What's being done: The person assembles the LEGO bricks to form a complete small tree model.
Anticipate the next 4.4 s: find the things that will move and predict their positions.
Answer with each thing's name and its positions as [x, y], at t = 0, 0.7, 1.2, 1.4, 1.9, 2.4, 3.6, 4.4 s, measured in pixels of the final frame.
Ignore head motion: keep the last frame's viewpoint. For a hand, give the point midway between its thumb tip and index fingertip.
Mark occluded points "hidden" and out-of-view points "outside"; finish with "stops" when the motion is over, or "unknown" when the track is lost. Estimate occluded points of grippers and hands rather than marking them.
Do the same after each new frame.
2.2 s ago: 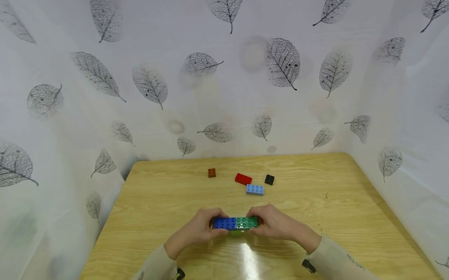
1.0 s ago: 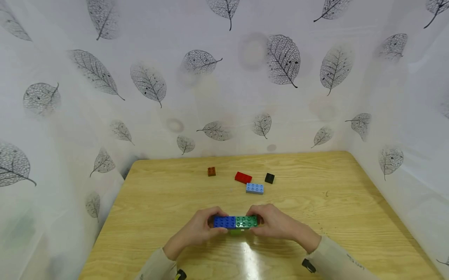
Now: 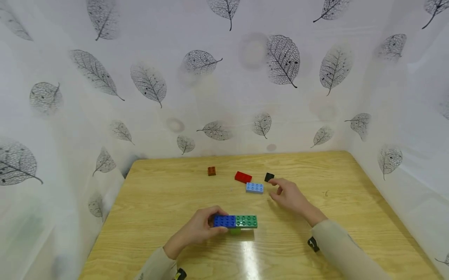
black square LEGO brick: [269, 177] [270, 178] [270, 178] [270, 178] [266, 178] [252, 190] [247, 216] [247, 219]
right hand: [270, 188] [271, 178] [270, 178] [271, 178] [267, 179] [253, 193] [247, 220] [247, 222]

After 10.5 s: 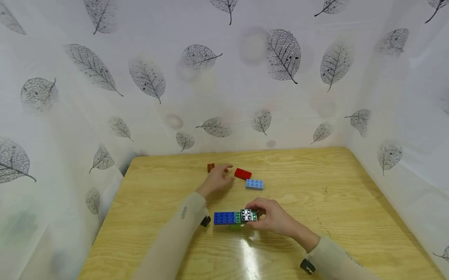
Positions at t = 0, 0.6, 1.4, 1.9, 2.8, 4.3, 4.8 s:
red rectangular LEGO brick: [243, 174] [243, 174] [241, 175] [232, 176] [230, 208] [231, 214] [231, 214]
left hand: [233, 172] [239, 172] [236, 176] [227, 179] [224, 210] [225, 218] [225, 217]

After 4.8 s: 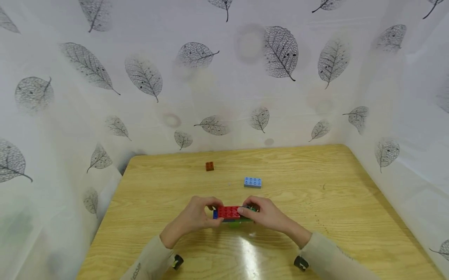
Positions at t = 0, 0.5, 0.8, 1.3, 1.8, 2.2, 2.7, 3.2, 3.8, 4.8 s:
light blue rectangular LEGO brick: [253, 182] [253, 182] [253, 182] [253, 182] [253, 182] [253, 182] [253, 182] [253, 183] [252, 182] [244, 187]
right hand: [240, 211] [240, 211] [240, 211] [239, 211] [239, 211] [239, 211] [246, 196] [257, 182] [257, 182] [248, 190]

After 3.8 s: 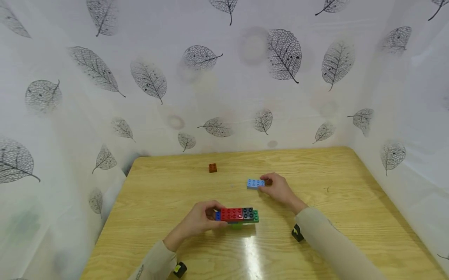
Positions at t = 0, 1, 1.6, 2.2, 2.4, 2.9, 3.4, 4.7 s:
light blue rectangular LEGO brick: [255, 184] [246, 189] [240, 205] [237, 211] stops
right hand: [260, 183] [251, 192] [244, 208] [241, 213] stops

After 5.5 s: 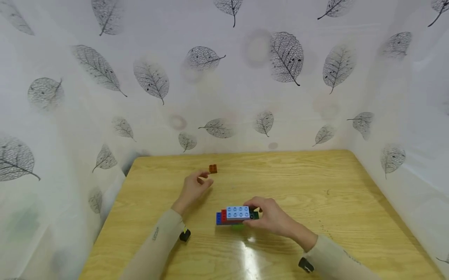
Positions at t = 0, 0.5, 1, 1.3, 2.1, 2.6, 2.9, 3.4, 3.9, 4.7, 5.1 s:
brown square LEGO brick: [213, 169] [213, 169] [213, 168] [214, 169] [226, 172] [233, 186] [236, 197] [239, 208] stops
left hand: [211, 177] [212, 168] [212, 169] [213, 170] [225, 175] [231, 189] [234, 200] [238, 212] stops

